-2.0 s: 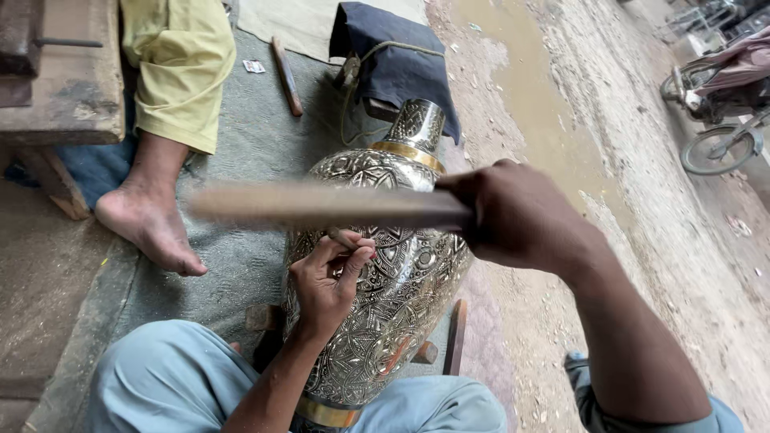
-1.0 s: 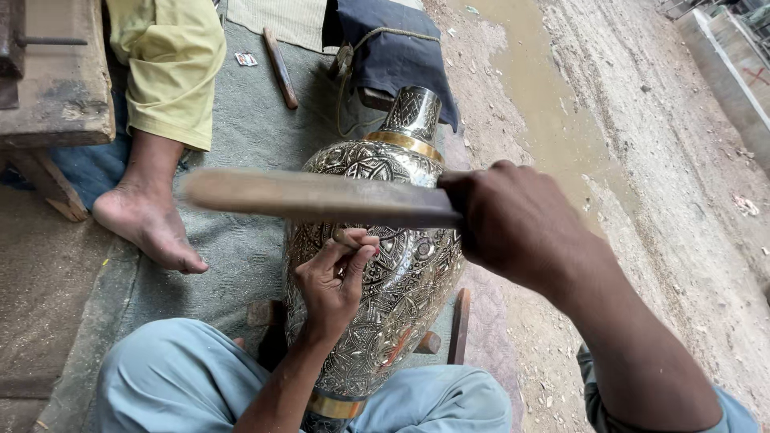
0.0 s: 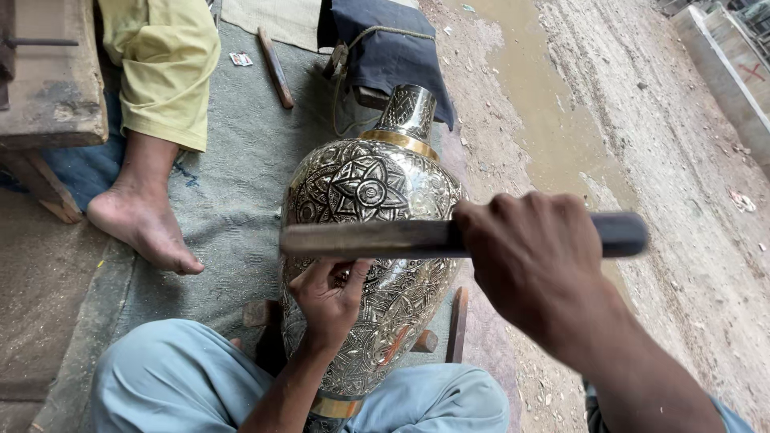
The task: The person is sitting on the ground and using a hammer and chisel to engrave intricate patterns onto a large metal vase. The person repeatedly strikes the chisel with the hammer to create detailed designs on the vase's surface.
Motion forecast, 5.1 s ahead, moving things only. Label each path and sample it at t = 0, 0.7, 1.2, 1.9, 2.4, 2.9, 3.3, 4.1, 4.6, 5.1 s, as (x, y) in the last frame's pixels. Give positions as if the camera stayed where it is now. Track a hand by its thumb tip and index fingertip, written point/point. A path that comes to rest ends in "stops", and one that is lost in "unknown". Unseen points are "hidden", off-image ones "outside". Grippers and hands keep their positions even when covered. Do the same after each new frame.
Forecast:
flat wooden mallet stick: (457, 238) (388, 261) (417, 276) (472, 278) (442, 289) (363, 425) hidden hidden hidden hidden
small metal chisel: hidden hidden hidden hidden hidden (207, 246) (253, 238) hidden hidden (253, 205)
large engraved metal vase: (372, 262) (372, 262) (372, 262) (372, 262) (372, 262) (372, 262) (372, 262) (360, 221) (381, 213) (371, 233)
left hand: (364, 258)/(357, 252) (363, 273)/(353, 261) (366, 275)/(362, 263) (369, 275)/(365, 265) (342, 276)/(337, 274) (226, 239)/(226, 239) (261, 219)/(270, 238) (284, 194)/(303, 197) (280, 181)/(280, 213) (264, 195)/(268, 211)
right hand: (492, 232)/(495, 246) (463, 262)/(458, 267) (484, 272)/(463, 260) (500, 284)/(505, 281) (512, 337)/(516, 318) (453, 396)/(456, 390) (482, 323)/(482, 315) (449, 227)/(448, 228) (432, 244)/(423, 246) (445, 255)/(436, 260)

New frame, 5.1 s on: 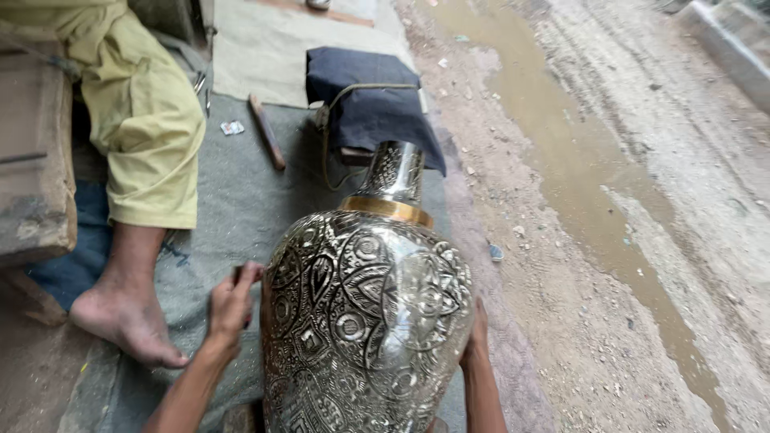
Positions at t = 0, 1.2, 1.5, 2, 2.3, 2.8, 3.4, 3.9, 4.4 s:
flat wooden mallet stick: hidden hidden (548, 429) outside outside outside outside (607, 364) (578, 293)
small metal chisel: (238, 278) (229, 390) (292, 328) (359, 298) (383, 297) (393, 304) (396, 299) (439, 299) (440, 304)
large engraved metal vase: (365, 318) (372, 380) stops
left hand: (250, 266)/(257, 281) (234, 402)/(239, 380) (297, 329)/(298, 321) (374, 297)/(363, 289) (397, 306)/(384, 297) (409, 326)/(401, 309) (408, 324)/(406, 303) (435, 323)/(439, 302) (440, 334)/(449, 306)
right hand: (463, 300)/(454, 305) outside outside outside/(487, 431) outside outside outside (576, 391)/(590, 387) (545, 346)/(548, 334)

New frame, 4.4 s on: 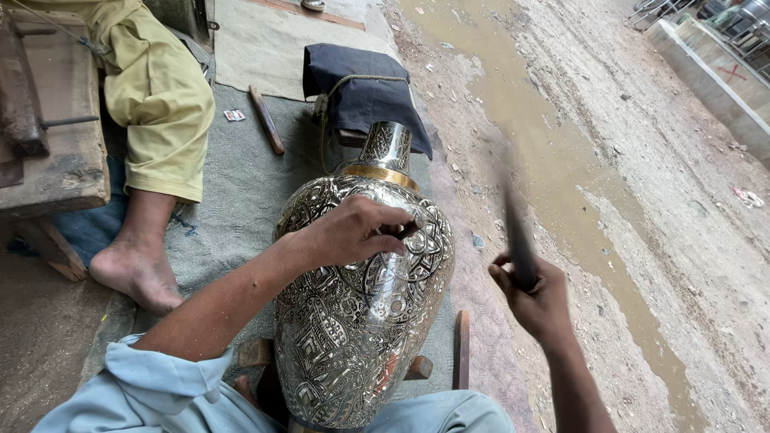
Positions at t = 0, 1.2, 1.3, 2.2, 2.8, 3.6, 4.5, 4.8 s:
flat wooden mallet stick: (516, 229) (493, 225) (478, 236) (463, 228) (447, 225) (467, 218) (455, 219) (488, 239)
small metal chisel: (405, 230) (399, 230) (399, 230) (393, 235) (390, 235) (387, 233) (381, 234) (372, 242)
left hand: (406, 251)/(412, 232) (401, 252)/(402, 238) (398, 254)/(398, 237) (394, 259)/(395, 241) (389, 257)/(396, 239) (387, 258)/(385, 244) (384, 259)/(382, 248) (381, 257)/(378, 244)
right hand: (494, 273)/(496, 265) (484, 274)/(486, 269) (488, 283)/(487, 275) (481, 275)/(482, 265) (472, 276)/(470, 265) (481, 260)/(485, 257) (484, 270)/(478, 254) (497, 274)/(491, 263)

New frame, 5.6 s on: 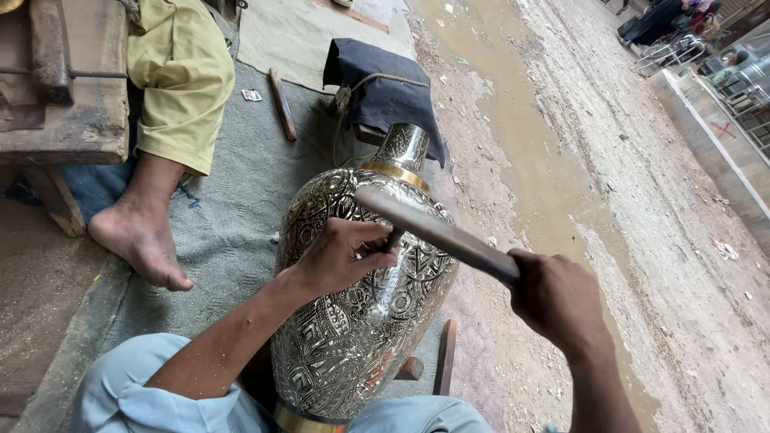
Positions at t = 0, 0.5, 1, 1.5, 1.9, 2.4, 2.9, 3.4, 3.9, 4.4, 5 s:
flat wooden mallet stick: (448, 238) (497, 201) (594, 283) (476, 351) (521, 336) (581, 298) (473, 245) (428, 243) (411, 217) (413, 252) (411, 252)
small metal chisel: (392, 239) (391, 240) (385, 251) (378, 264) (373, 274) (390, 233) (391, 245) (392, 247) (384, 248) (383, 257) (381, 258)
left hand: (397, 257)/(395, 248) (395, 257)/(396, 249) (338, 278)/(342, 267) (351, 314)/(359, 300) (358, 283)/(369, 268) (395, 253)/(395, 239) (394, 264)/(395, 244) (394, 263)/(395, 255) (391, 264)/(390, 255) stops
right hand: (510, 281)/(502, 261) (499, 274)/(492, 258) (511, 304)/(512, 295) (452, 384)/(461, 380) (488, 387)/(497, 363) (528, 394)/(582, 361) (490, 361)/(521, 320) (477, 310)/(479, 264) (479, 318)/(467, 265) (478, 320)/(466, 271) (478, 320)/(461, 272)

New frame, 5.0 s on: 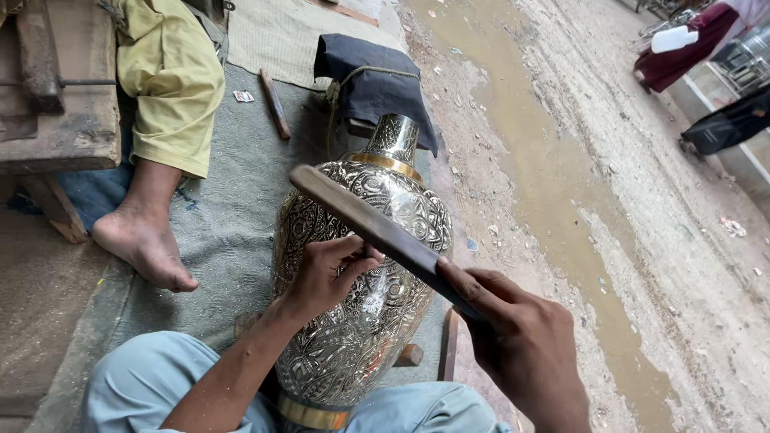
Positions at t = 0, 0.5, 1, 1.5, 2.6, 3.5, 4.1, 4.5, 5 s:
flat wooden mallet stick: (391, 241) (364, 223) (378, 249) (369, 232) (366, 242) (348, 250) (351, 262) (348, 266) (455, 297)
small metal chisel: (368, 250) (361, 251) (361, 252) (360, 254) hidden hidden (337, 291) (340, 298) (374, 210)
left hand: (374, 260)/(374, 251) (371, 259)/(371, 252) (369, 265)/(368, 256) (370, 264)/(371, 255) (369, 275)/(367, 267) (365, 276)/(368, 267) (365, 276)/(367, 267) (369, 283)/(370, 274) (383, 225)/(381, 218)
right hand: (460, 304)/(440, 257) (456, 310)/(432, 259) (459, 313)/(426, 266) (460, 311)/(430, 260) (461, 323)/(426, 272) (456, 327)/(419, 285) (453, 328)/(416, 286) (461, 344)/(431, 306) (426, 368)/(442, 340)

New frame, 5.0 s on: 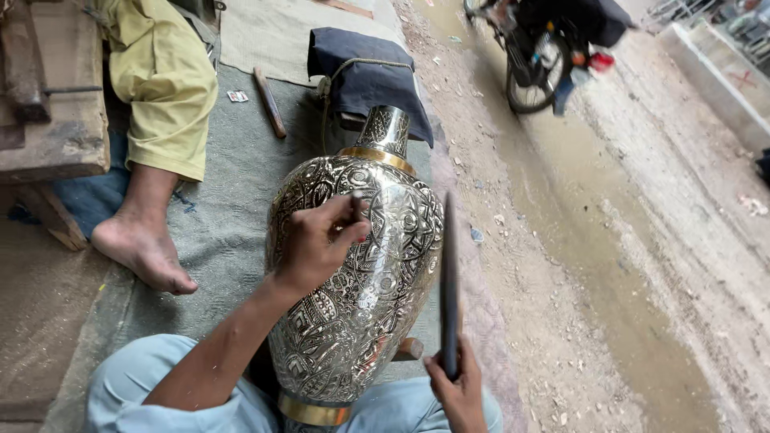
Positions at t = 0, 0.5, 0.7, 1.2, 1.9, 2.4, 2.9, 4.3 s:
flat wooden mallet stick: (450, 289) (529, 254) (453, 251) (457, 229) (440, 206) (424, 223) (429, 198) (408, 214)
small metal chisel: (357, 206) (397, 221) (401, 221) (396, 221) (388, 220) (387, 222) (382, 221) (374, 228)
left hand: (367, 220)/(365, 213) (398, 236)/(408, 213) (397, 238)/(405, 218) (392, 241)/(401, 224) (389, 238)/(399, 217) (389, 242)/(393, 223) (385, 239)/(389, 222) (379, 244)/(381, 231)
right hand: (424, 361)/(440, 332) (481, 338)/(526, 300) (468, 332)/(495, 287) (463, 315)/(487, 271) (470, 296)/(491, 252) (467, 290)/(480, 248) (480, 284)/(491, 236) (466, 277)/(464, 234)

